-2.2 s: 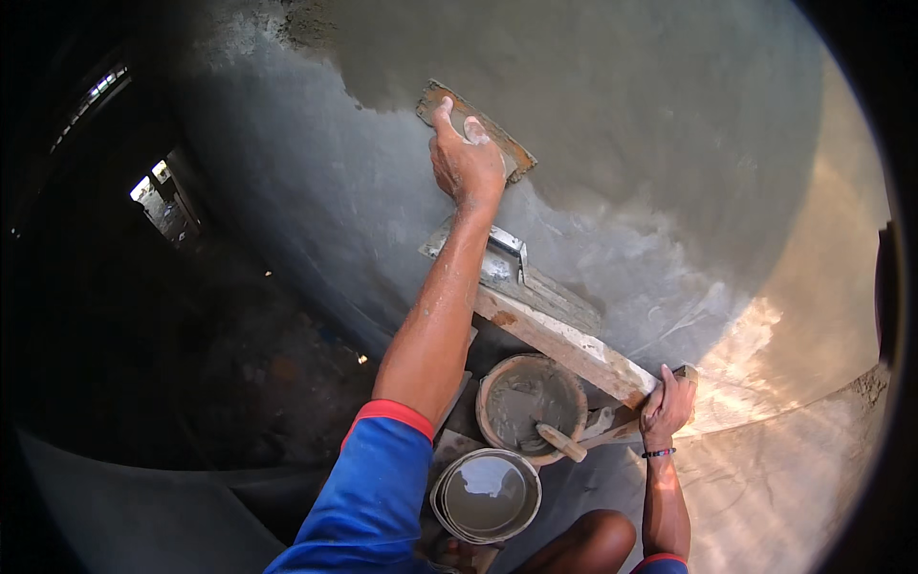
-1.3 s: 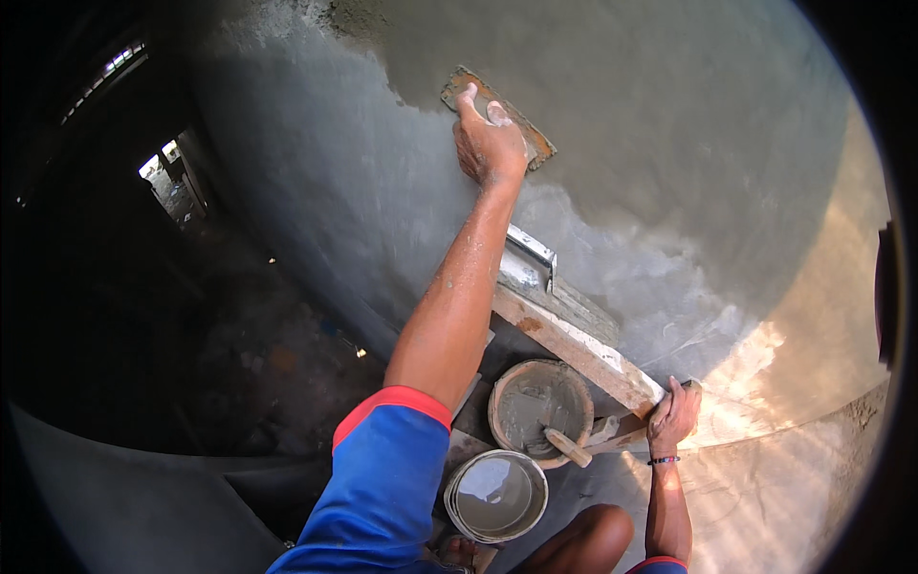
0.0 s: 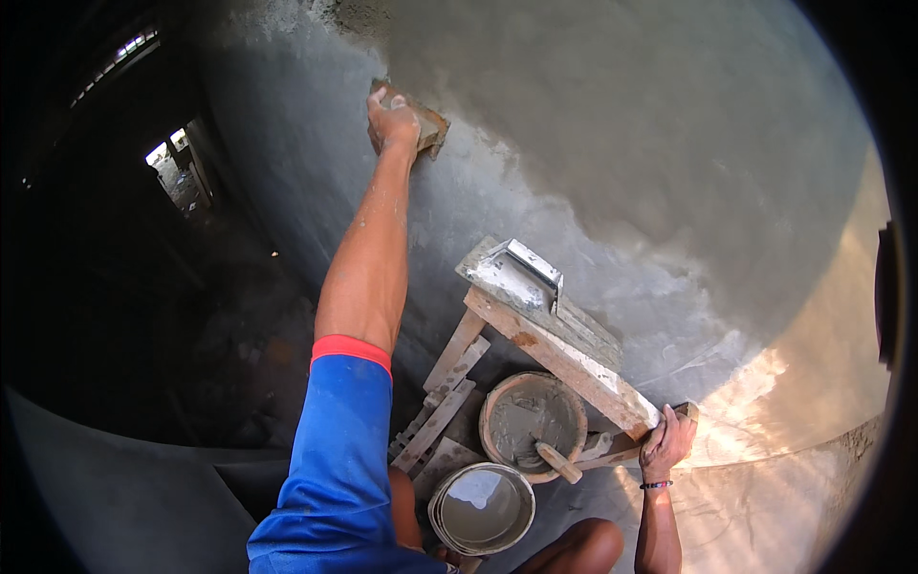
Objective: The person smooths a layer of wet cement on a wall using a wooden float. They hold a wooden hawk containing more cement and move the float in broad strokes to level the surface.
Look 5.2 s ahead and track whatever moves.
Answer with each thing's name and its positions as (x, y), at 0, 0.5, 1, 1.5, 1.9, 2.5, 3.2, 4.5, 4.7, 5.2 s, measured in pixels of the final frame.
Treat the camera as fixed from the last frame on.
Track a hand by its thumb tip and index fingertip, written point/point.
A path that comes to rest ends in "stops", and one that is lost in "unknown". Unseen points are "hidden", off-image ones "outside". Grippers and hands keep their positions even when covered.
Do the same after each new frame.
wooden plastering float: (410, 118) (394, 182) (517, 477) (473, 506) (506, 489) (501, 67) (445, 174) (410, 150) (445, 57) (520, 71)
left hand: (402, 99)/(386, 95) (384, 152)/(368, 144) (496, 485)/(511, 457) (485, 512)/(486, 507) (500, 489)/(520, 470) (504, 79)/(496, 41) (452, 167)/(439, 142) (403, 141)/(384, 129) (447, 66)/(426, 44) (518, 83)/(509, 49)

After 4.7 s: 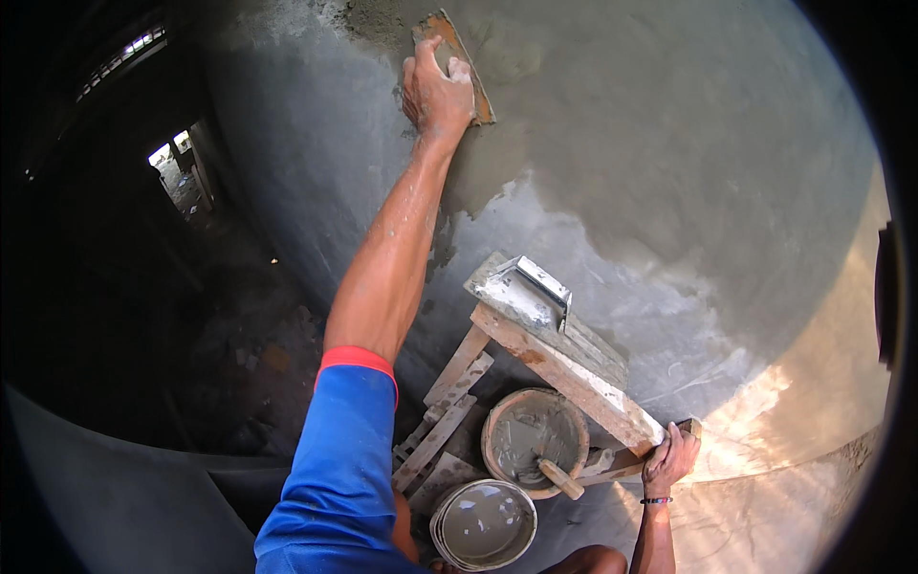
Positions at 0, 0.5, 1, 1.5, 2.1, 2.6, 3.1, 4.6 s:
wooden plastering float: (456, 67) (533, 85) (573, 115) (595, 129) (579, 157) (563, 146) (596, 175) (382, 246)
left hand: (458, 77)/(438, 54) (530, 97)/(522, 62) (552, 139)/(559, 101) (564, 155)/(588, 117) (557, 181)/(595, 156) (549, 168)/(582, 136) (567, 192)/(612, 176) (388, 234)/(376, 220)

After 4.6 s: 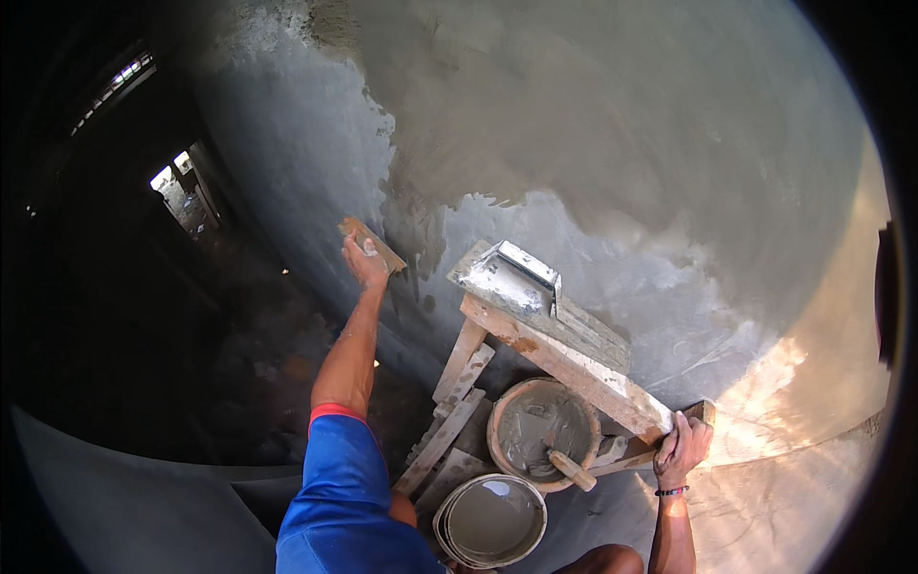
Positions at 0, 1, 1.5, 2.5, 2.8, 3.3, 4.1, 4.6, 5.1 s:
wooden plastering float: (373, 245) (406, 133) (394, 197) (656, 329) (521, 73) (647, 242) (621, 236) (623, 195) (451, 64)
left hand: (377, 233)/(364, 220) (401, 125)/(380, 118) (383, 167)/(366, 162) (662, 326)/(637, 292) (537, 81)/(486, 53) (663, 265)/(639, 208) (636, 251)/(608, 198) (639, 219)/(607, 164) (462, 57)/(416, 36)

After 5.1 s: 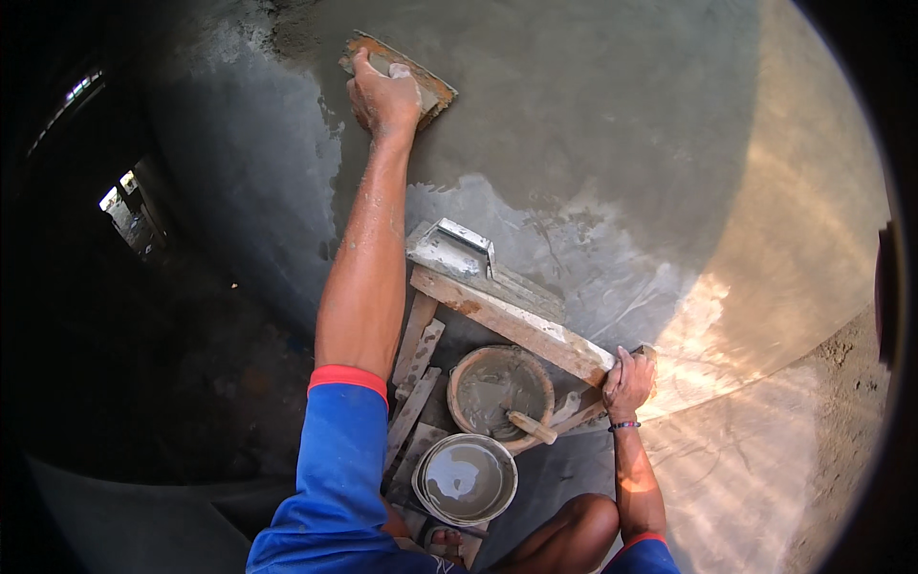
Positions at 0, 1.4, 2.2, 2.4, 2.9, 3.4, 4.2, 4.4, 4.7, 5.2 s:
wooden plastering float: (400, 77) (588, 168) (580, 286) (579, 315) (545, 425) (464, 478) (607, 150) (586, 255) (623, 161) (578, 216)
left hand: (410, 72)/(372, 55) (611, 201)/(589, 154) (588, 289)/(551, 272) (579, 309)/(547, 303) (470, 283)/(464, 290) (472, 288)/(454, 279) (437, 232)/(426, 215) (422, 225)/(408, 207) (416, 225)/(392, 215) (416, 224)/(391, 225)
right hand: (619, 363)/(621, 349) (618, 368)/(622, 351) (619, 370)/(628, 350) (592, 381)/(584, 352) (569, 425)/(563, 396) (479, 480)/(469, 468) (628, 195)/(625, 145) (606, 269)/(592, 240) (634, 215)/(630, 159) (600, 248)/(586, 204)

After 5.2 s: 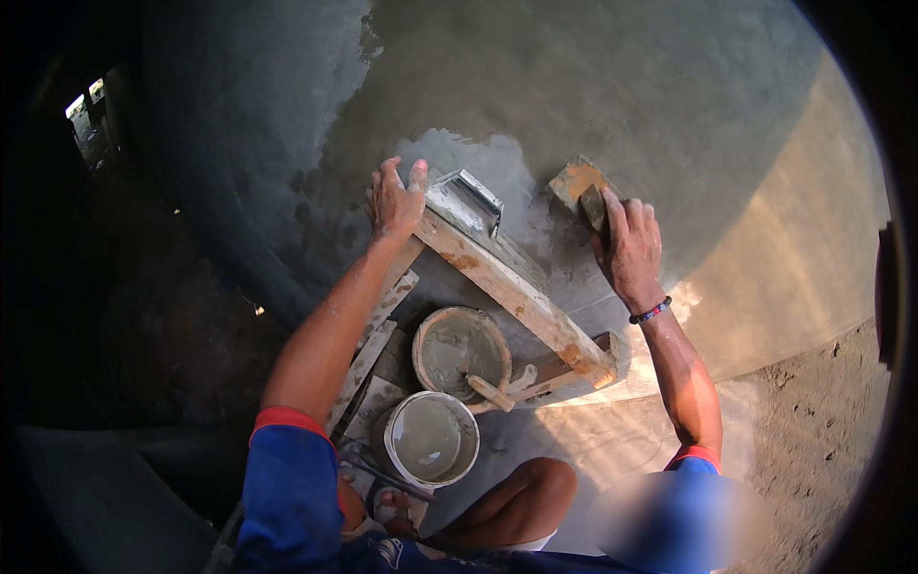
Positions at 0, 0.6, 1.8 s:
wooden plastering float: (591, 199) (610, 138) (624, 157)
left hand: (421, 167)/(390, 163) (440, 188)/(414, 198) (419, 188)/(417, 192)
right hand: (601, 233)/(603, 191) (611, 191)/(619, 144) (627, 201)/(640, 165)

